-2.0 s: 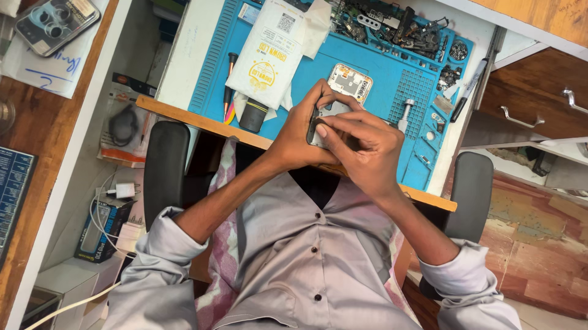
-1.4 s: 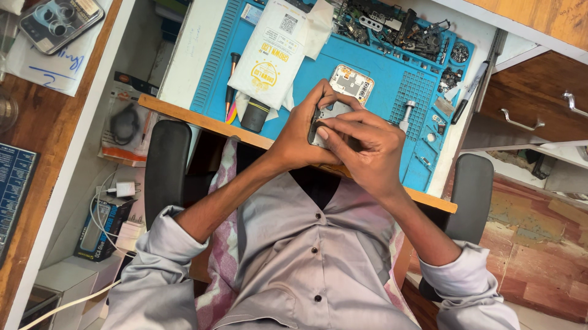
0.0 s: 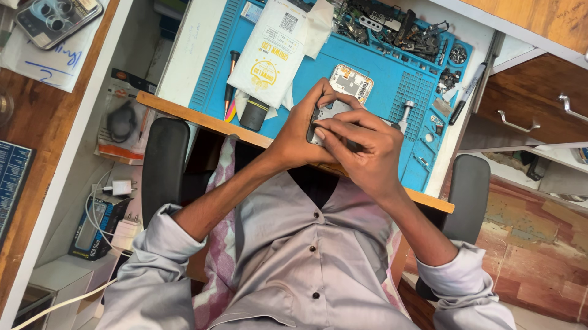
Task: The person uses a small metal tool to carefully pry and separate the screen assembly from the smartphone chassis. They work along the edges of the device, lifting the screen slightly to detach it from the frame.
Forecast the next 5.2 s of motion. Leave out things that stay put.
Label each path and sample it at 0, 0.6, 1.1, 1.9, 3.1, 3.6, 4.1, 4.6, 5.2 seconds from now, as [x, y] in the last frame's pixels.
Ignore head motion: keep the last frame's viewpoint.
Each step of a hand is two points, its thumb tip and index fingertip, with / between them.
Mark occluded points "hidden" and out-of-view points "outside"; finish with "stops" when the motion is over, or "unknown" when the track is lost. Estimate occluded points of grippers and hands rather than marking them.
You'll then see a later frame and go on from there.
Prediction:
small metal pry tool: [317, 125] [317, 125] [316, 130] [312, 136] [314, 132] [319, 131] [310, 139] [313, 136] [312, 142]
right hand: [323, 133]/[323, 120] [322, 133]/[325, 120] [321, 136]/[323, 124] [320, 142]/[318, 131] [320, 137]/[317, 126] [324, 138]/[323, 126] [320, 142]/[315, 133] [320, 143]/[316, 131] [323, 145]/[316, 136]

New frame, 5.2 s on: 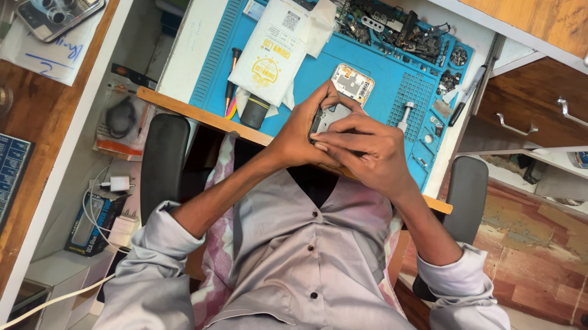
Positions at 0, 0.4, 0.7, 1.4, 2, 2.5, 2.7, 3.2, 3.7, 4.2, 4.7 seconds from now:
small metal pry tool: [314, 140] [323, 129] [317, 133] [316, 138] stops
right hand: [325, 143]/[318, 134] [328, 138]/[329, 123] [325, 140]/[324, 127] [323, 142]/[319, 133] [325, 142]/[319, 133] [322, 139]/[322, 127] [322, 141]/[317, 130] [326, 139]/[320, 128] stops

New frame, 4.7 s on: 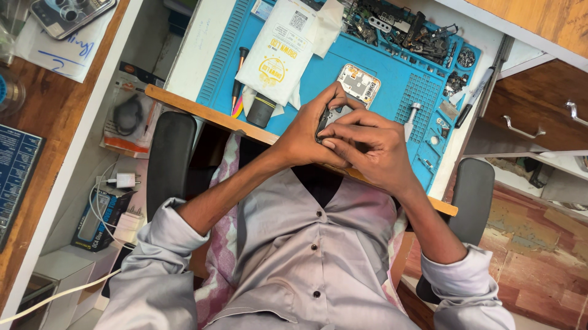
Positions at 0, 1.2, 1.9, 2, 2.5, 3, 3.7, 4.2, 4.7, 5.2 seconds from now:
grey smartphone screen frame: [334, 121] [322, 117] [343, 153] [343, 153] [340, 154] [337, 152] [336, 153] [332, 153] stops
small metal pry tool: [322, 138] [337, 129] [366, 101] [366, 103] [360, 103] [356, 102] [356, 104] [352, 105] [347, 108] [350, 104]
left hand: [347, 162]/[347, 103] [305, 73]/[341, 50] [344, 118]/[376, 123] [345, 117]/[379, 124] [341, 126]/[377, 116] [338, 97]/[387, 103] [338, 101]/[383, 105] [337, 100]/[366, 123] [336, 100]/[361, 126] [334, 99]/[361, 121]
right hand: [330, 142]/[325, 131] [342, 139]/[342, 123] [367, 112]/[376, 97] [368, 111]/[375, 100] [361, 115]/[370, 101] [359, 114]/[367, 100] [358, 114]/[365, 103] [354, 115]/[361, 103] [352, 114]/[353, 102] [352, 113]/[357, 99]

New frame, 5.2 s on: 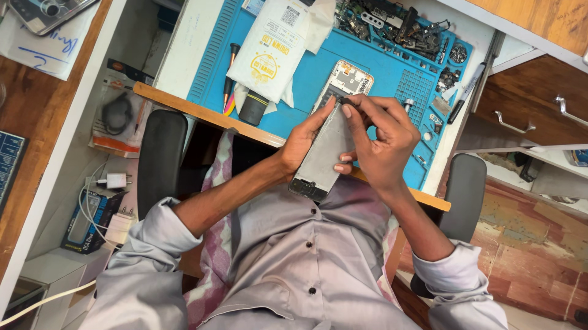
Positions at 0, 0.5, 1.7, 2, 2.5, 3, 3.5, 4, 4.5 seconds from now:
small metal pry tool: [345, 102] [344, 102] [341, 102] [340, 102] [341, 101] [337, 107] [334, 111] [337, 106] [339, 108]
right hand: [347, 111]/[352, 97] [345, 111]/[351, 97] [344, 110]/[348, 97] [343, 110]/[346, 98] [344, 109]/[349, 98] [340, 114]/[342, 102] [339, 118]/[340, 105] [343, 114]/[344, 101] [344, 114]/[345, 102]

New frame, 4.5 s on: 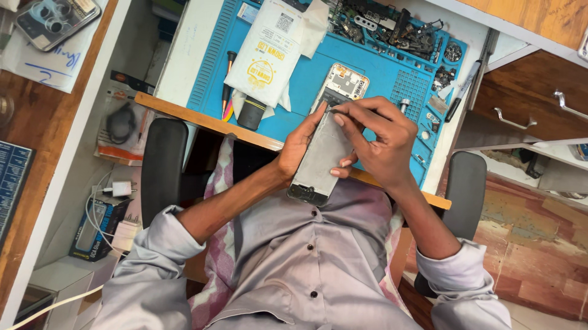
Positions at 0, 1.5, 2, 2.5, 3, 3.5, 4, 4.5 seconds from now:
small metal pry tool: [334, 111] [330, 114] [329, 113] [328, 114] [328, 117] [323, 123] [327, 114] [326, 118]
right hand: [339, 117]/[340, 104] [334, 120]/[336, 107] [333, 121]/[336, 107] [333, 121]/[334, 108] [332, 123]/[332, 110] [334, 128]/[329, 118] [332, 122]/[333, 109] [329, 126]/[330, 112]

